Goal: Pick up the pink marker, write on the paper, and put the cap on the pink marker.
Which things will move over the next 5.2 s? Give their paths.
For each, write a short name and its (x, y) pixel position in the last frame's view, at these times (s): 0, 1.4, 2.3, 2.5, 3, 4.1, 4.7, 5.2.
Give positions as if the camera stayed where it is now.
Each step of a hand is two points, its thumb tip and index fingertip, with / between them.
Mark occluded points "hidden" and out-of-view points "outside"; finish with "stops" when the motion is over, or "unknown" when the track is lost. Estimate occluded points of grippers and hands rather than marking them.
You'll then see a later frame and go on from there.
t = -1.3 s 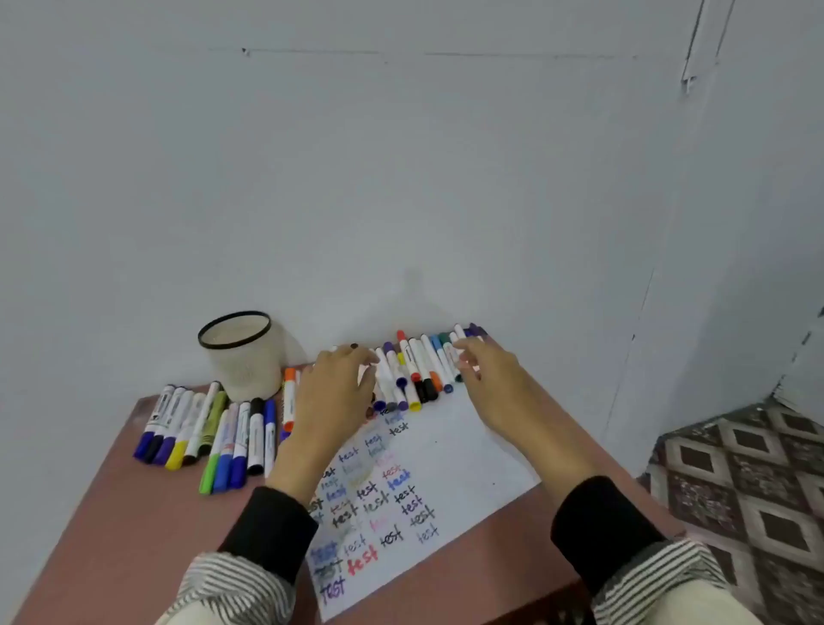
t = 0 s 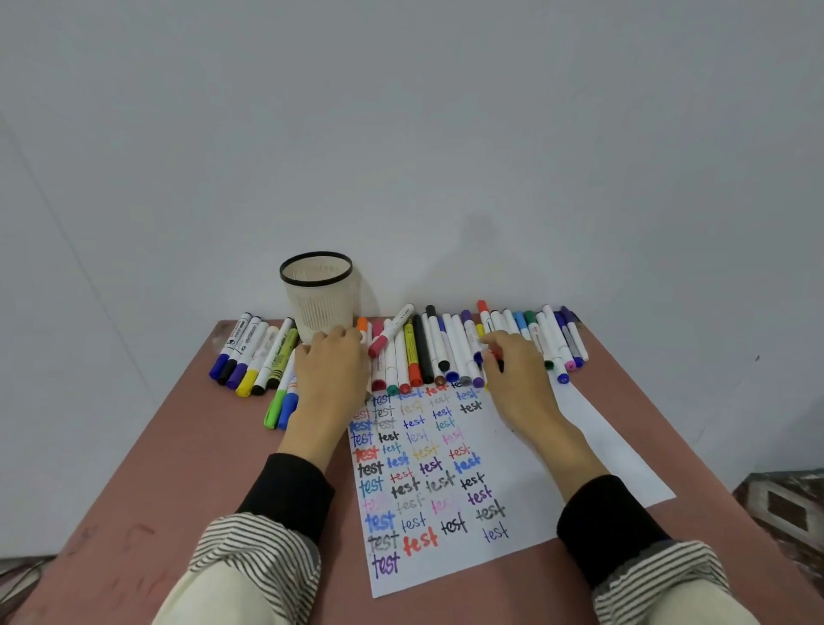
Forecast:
pink marker: (391, 330) (457, 371) (501, 388) (507, 388) (502, 377) (512, 379) stops
pink marker cap: (379, 345) (414, 363) hidden hidden hidden (345, 306) (364, 320) (363, 332)
left hand: (357, 343)/(353, 334) (418, 366)/(417, 356) (482, 393)/(454, 409) (493, 397)/(462, 416) (490, 394)/(456, 397) (357, 289)/(365, 309) (378, 304)/(384, 325) (380, 316)/(385, 333)
right hand: (488, 347)/(481, 334) (514, 331)/(485, 346) (507, 365)/(534, 379) (511, 369)/(536, 379) (522, 336)/(505, 357) (472, 369)/(483, 395) (469, 380)/(476, 412) (475, 380)/(483, 408)

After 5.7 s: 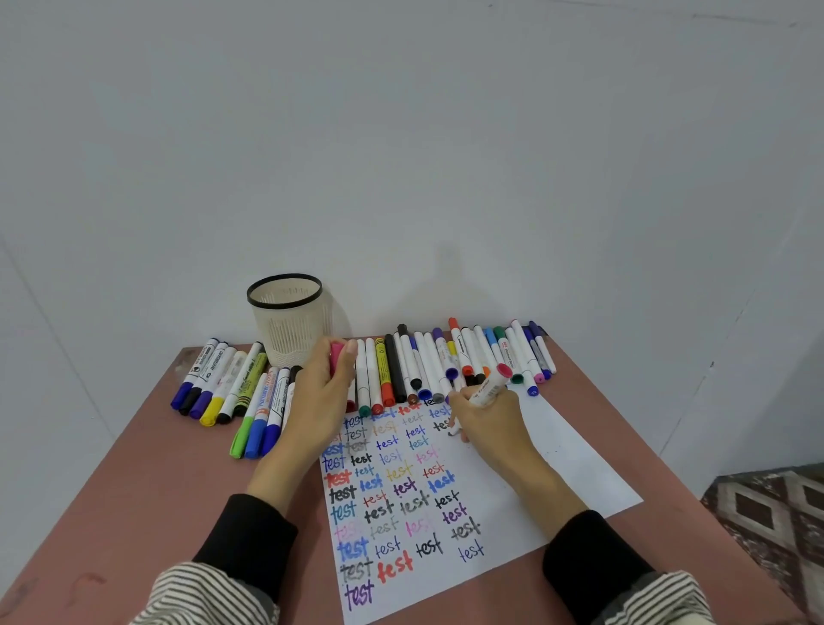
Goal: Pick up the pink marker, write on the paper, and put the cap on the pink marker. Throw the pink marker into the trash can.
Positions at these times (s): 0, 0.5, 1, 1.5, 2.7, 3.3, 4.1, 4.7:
pink marker: (485, 393) (487, 387) (469, 355) (441, 352) (434, 353) (756, 413) outside hidden
pink marker cap: (337, 354) (342, 360) (354, 365) (379, 365) (399, 364) (742, 458) outside hidden
left hand: (351, 340)/(357, 356) (356, 348)/(362, 361) (371, 354)/(380, 338) (380, 366)/(383, 358) (366, 354)/(377, 384) (613, 403)/(606, 412) (663, 451)/(642, 429) (526, 380)/(527, 376)
right hand: (454, 396)/(460, 419) (459, 391)/(460, 411) (443, 323)/(434, 341) (431, 344)/(423, 357) (437, 339)/(420, 347) (745, 387)/(721, 394) outside (657, 389)/(641, 376)

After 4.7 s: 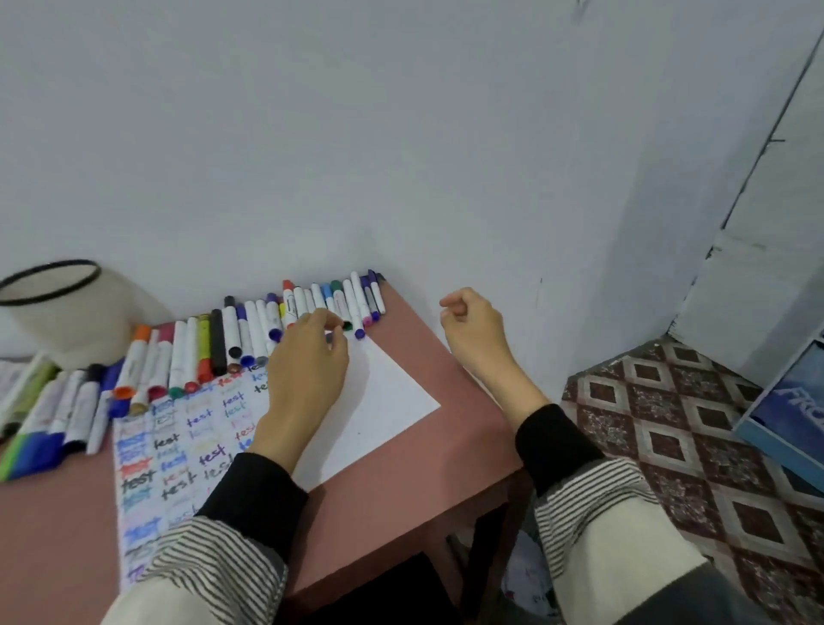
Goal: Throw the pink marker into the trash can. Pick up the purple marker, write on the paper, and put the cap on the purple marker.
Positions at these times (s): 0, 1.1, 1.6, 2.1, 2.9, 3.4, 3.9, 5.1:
slim purple marker: (376, 292) (361, 270) (269, 325) (273, 336) (267, 338) (317, 304) (325, 314) (304, 348)
slim purple marker cap: (372, 276) (354, 257) (252, 331) (261, 341) (258, 340) (204, 307) (137, 305) (181, 315)
left hand: (334, 324)/(339, 320) (232, 336)/(234, 319) (223, 333)/(230, 310) (235, 334)/(244, 322) (233, 329)/(245, 320) (185, 314)/(186, 297) (136, 307)/(134, 303) (182, 321)/(179, 323)
right hand: (452, 308)/(442, 299) (375, 280)/(376, 279) (297, 320)/(289, 314) (275, 329)/(269, 317) (262, 333)/(262, 328) (314, 310)/(301, 304) (298, 299)/(291, 317) (277, 345)/(268, 368)

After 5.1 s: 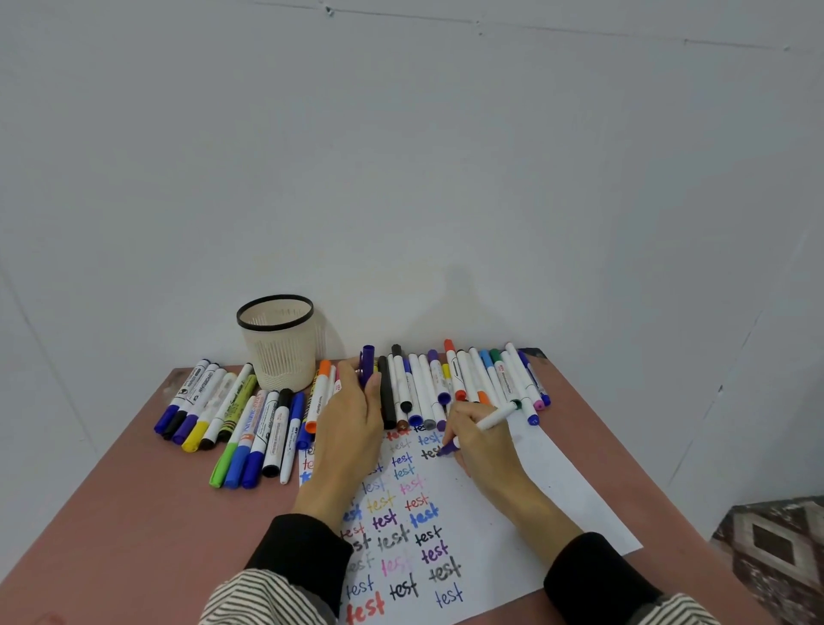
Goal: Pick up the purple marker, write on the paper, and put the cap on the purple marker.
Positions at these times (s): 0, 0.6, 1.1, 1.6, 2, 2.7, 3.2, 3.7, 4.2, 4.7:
slim purple marker: (482, 425) (470, 426) (477, 420) (474, 424) (474, 423) (514, 384) (474, 393) (452, 402) (452, 408) (460, 397)
slim purple marker cap: (367, 362) (364, 363) (366, 363) (369, 363) (371, 365) (406, 381) (429, 400) (431, 399) (435, 404) (443, 390)
left hand: (377, 372)/(370, 372) (374, 371)/(365, 363) (377, 370)/(366, 363) (378, 372)/(369, 371) (381, 373)/(372, 372) (401, 386)/(396, 368) (416, 400)/(420, 380) (416, 398)/(423, 374) (414, 401)/(420, 382) (416, 394)/(423, 369)
right hand: (451, 413)/(446, 439) (436, 424)/(453, 444) (443, 420)/(463, 437) (438, 420)/(458, 440) (441, 412)/(460, 437) (490, 372)/(475, 373) (456, 384)/(463, 393) (461, 395)/(457, 397) (447, 403)/(443, 392) (461, 398)/(456, 381)

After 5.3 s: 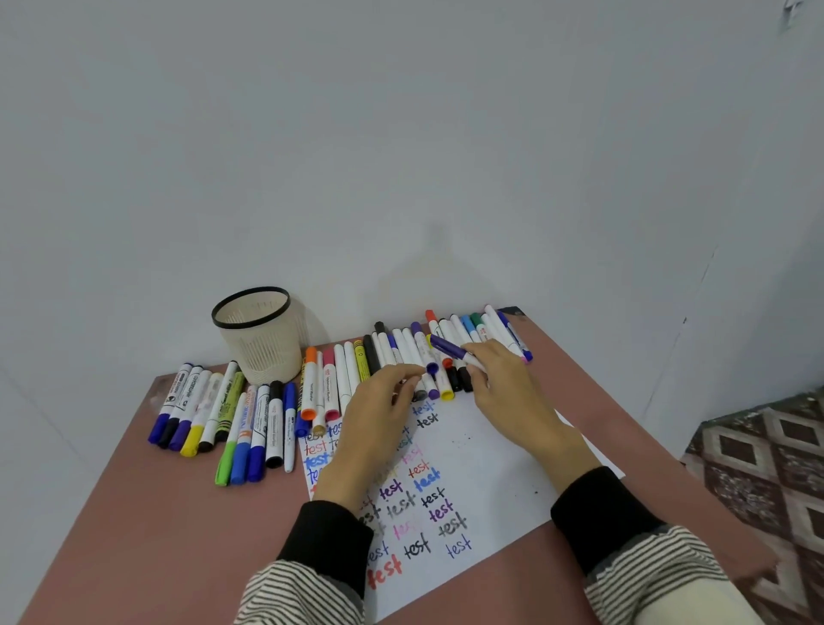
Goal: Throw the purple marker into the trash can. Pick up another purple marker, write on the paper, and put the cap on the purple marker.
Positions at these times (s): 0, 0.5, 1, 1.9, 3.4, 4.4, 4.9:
slim purple marker: (463, 356) (690, 339) (727, 565) hidden hidden hidden hidden
slim purple marker cap: (447, 347) (672, 324) (716, 554) hidden hidden hidden hidden
thick purple marker: (424, 348) (424, 348) (424, 348) (424, 348) (424, 348) (451, 374) (450, 365)
thick purple marker cap: (416, 329) (416, 329) (416, 329) (416, 329) (416, 329) (424, 394) (417, 401)
left hand: (414, 375)/(425, 365) (587, 388)/(598, 378) (658, 417)/(640, 415) (517, 359)/(521, 353) (378, 372)/(381, 363) (445, 386)/(423, 413) (443, 390)/(413, 420)
right hand: (472, 360)/(462, 340) (706, 355)/(683, 345) (736, 576)/(733, 582) (641, 340)/(622, 330) (425, 346)/(439, 328) (475, 302)/(488, 338) (462, 296)/(455, 321)

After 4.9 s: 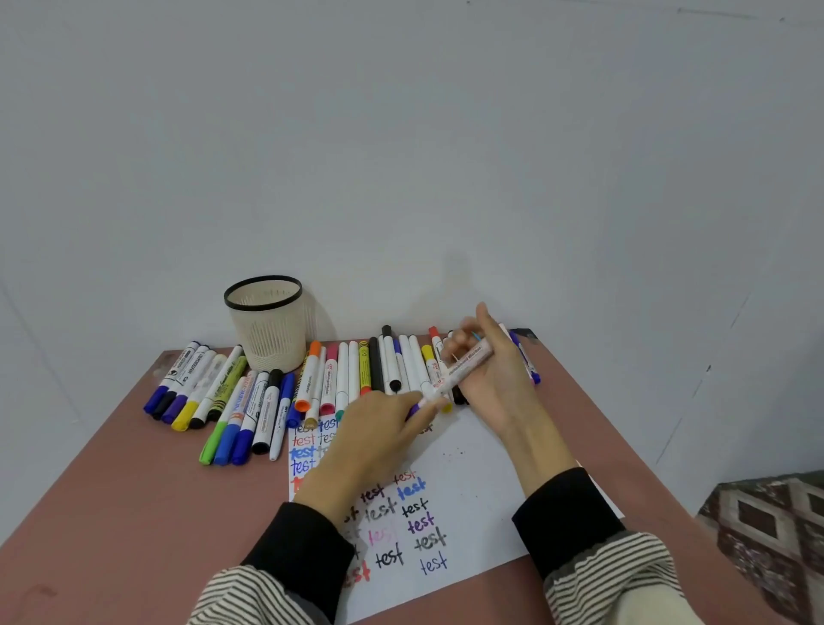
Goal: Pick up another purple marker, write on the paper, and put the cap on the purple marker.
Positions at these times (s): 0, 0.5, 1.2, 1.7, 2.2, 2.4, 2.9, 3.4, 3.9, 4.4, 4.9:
thick purple marker: (453, 376) (486, 361) (452, 393) (455, 392) (458, 392) (459, 388) (463, 387) (486, 379) (477, 366) (454, 372) (462, 366)
thick purple marker cap: (415, 410) (338, 353) (344, 366) (343, 367) (344, 368) (346, 368) (347, 368) (364, 362) (392, 373) (406, 383) (419, 380)
left hand: (441, 399)/(407, 427) (347, 343)/(354, 357) (353, 352)/(361, 367) (355, 355)/(359, 371) (355, 356)/(359, 372) (357, 355)/(360, 370) (358, 356)/(361, 373) (367, 355)/(377, 344) (393, 374)/(395, 362) (408, 385)/(415, 376) (410, 374)/(423, 381)
right hand: (473, 305)/(463, 329) (487, 324)/(437, 353) (416, 408)/(434, 422) (419, 400)/(438, 419) (425, 397)/(444, 416) (427, 400)/(445, 415) (427, 395)/(444, 410) (476, 341)/(461, 377) (454, 359)/(446, 359) (440, 363)/(436, 371) (446, 352)/(443, 372)

